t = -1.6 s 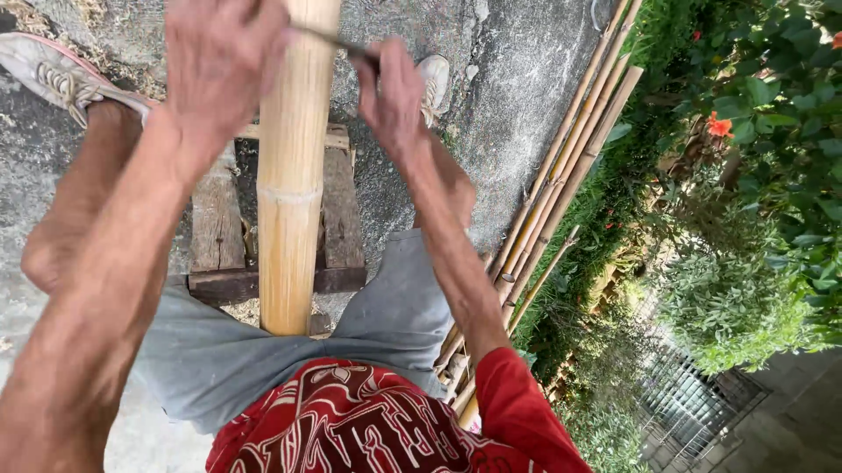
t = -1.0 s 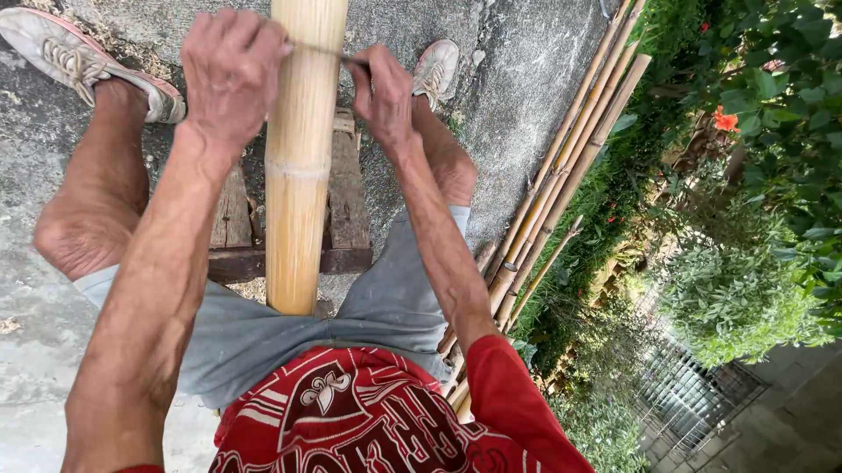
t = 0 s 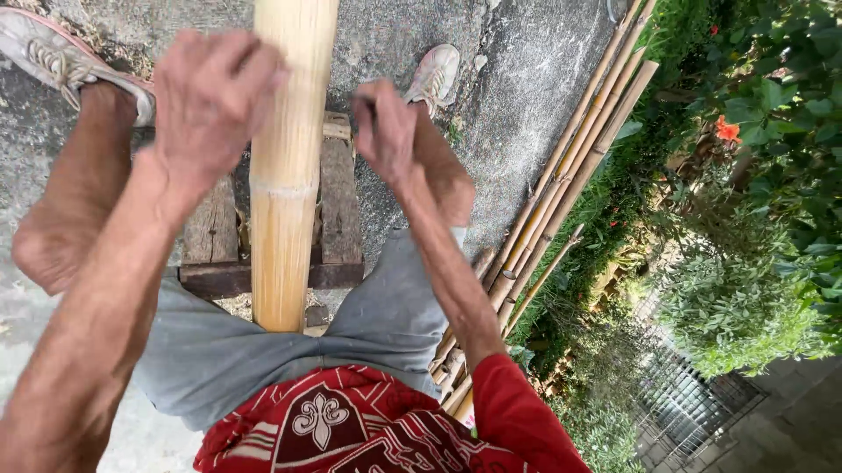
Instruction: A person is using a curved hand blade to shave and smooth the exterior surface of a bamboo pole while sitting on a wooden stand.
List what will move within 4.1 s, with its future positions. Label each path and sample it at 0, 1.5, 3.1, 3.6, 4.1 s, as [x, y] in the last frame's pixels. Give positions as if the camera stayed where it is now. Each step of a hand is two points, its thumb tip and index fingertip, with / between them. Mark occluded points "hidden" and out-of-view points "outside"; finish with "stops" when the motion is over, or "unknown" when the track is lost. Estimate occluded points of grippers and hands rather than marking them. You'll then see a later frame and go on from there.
curved hand blade with dark handle: [324, 89] hidden hidden [346, 93] [300, 177]

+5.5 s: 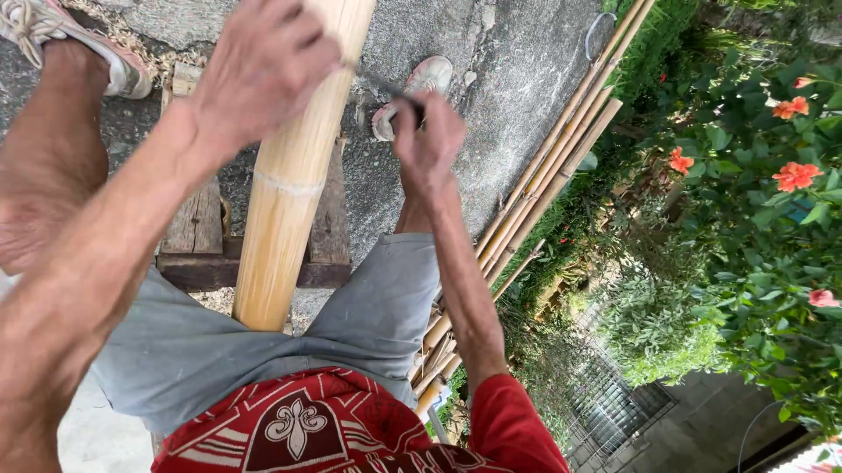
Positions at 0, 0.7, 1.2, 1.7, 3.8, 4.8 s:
curved hand blade with dark handle: [370, 79] [321, 18] [348, 47] [373, 73] [380, 18] [349, 23]
left hand: [332, 56]/[321, 46] [267, 13]/[260, 12] unknown
right hand: [405, 93]/[406, 98] [357, 37]/[369, 53] unknown

